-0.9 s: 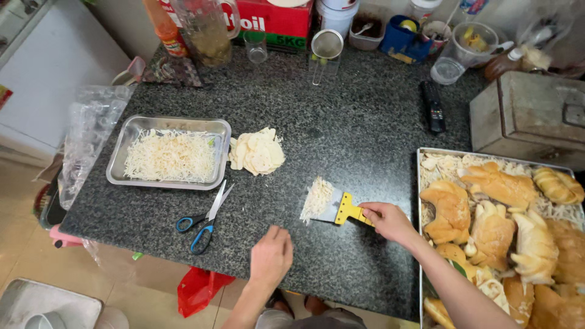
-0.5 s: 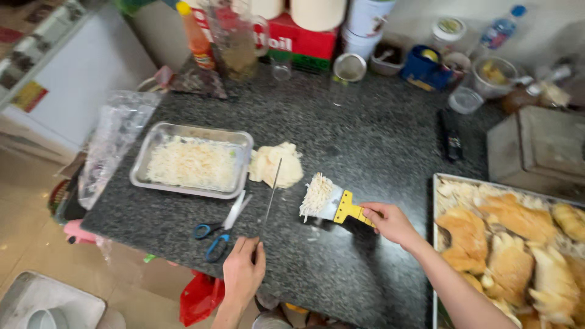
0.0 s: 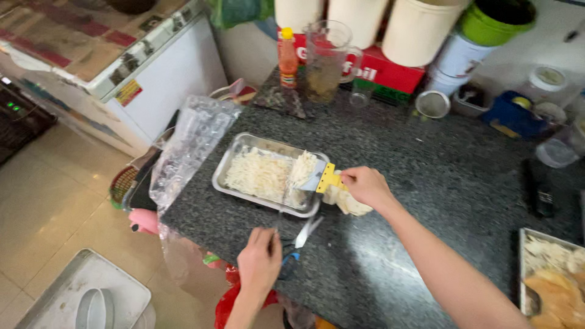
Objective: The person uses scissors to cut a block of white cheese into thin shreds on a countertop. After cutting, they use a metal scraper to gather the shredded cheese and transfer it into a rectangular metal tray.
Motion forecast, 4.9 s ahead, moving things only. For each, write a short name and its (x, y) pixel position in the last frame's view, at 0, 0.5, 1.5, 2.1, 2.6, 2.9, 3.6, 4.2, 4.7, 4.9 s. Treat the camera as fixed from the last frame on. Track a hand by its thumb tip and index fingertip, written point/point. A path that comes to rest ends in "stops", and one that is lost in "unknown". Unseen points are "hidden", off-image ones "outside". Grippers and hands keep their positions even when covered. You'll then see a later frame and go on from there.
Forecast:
metal scraper with yellow handle: (324, 177) (305, 169) (465, 255) (445, 277) (475, 282) (485, 289) (450, 256) (431, 268) (426, 268) (425, 268)
long thin knife with dark handle: (281, 207) (277, 189) hidden hidden hidden hidden (348, 260) (384, 258) (375, 255) (382, 257)
scoop of shredded white cheese: (303, 170) (264, 170) hidden hidden hidden hidden hidden hidden hidden hidden
left hand: (276, 235)/(273, 232) (269, 216)/(270, 214) (323, 279)/(322, 278) (327, 313)/(325, 304) (342, 302)/(343, 297) (343, 284)/(344, 281) (341, 299)/(338, 301) (377, 303)/(374, 296) (363, 290)/(362, 282) (367, 292)/(365, 289)
right hand: (345, 177)/(342, 175) (320, 162)/(320, 162) (494, 265)/(496, 263) (473, 287)/(473, 283) (506, 301)/(506, 298) (517, 307)/(518, 303) (477, 258)/(474, 252) (456, 275)/(452, 270) (451, 277)/(448, 274) (450, 279)/(447, 275)

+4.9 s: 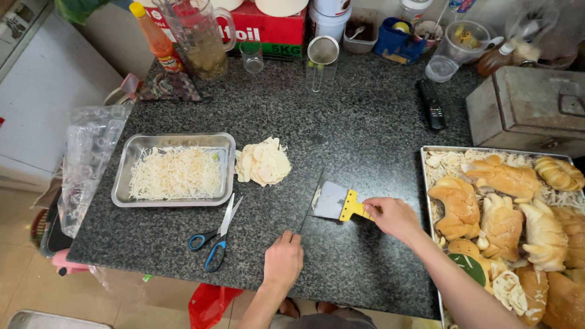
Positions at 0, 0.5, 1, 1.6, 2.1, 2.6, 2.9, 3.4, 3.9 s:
metal scraper with yellow handle: (346, 205) (317, 187) (222, 158) (266, 138) (392, 158) (379, 118) (373, 114) (378, 113) (378, 113)
long thin knife with dark handle: (309, 208) (254, 188) (190, 182) (219, 165) (330, 168) (346, 111) (349, 108) (350, 121) (350, 121)
small bunch of cheese scraps: (316, 196) (282, 180) hidden hidden hidden hidden hidden hidden hidden
left hand: (299, 246)/(297, 244) (242, 235)/(240, 233) (183, 215)/(182, 216) (207, 215)/(206, 209) (317, 201)/(316, 185) (346, 144)/(342, 121) (348, 140)/(344, 118) (297, 179)/(290, 159) (219, 249)/(206, 229)
right hand: (367, 207)/(366, 204) (337, 188)/(335, 185) (231, 150)/(234, 147) (285, 140)/(286, 139) (400, 171)/(398, 169) (377, 137)/(380, 130) (367, 137)/(377, 126) (359, 144)/(363, 132) (264, 171)/(277, 158)

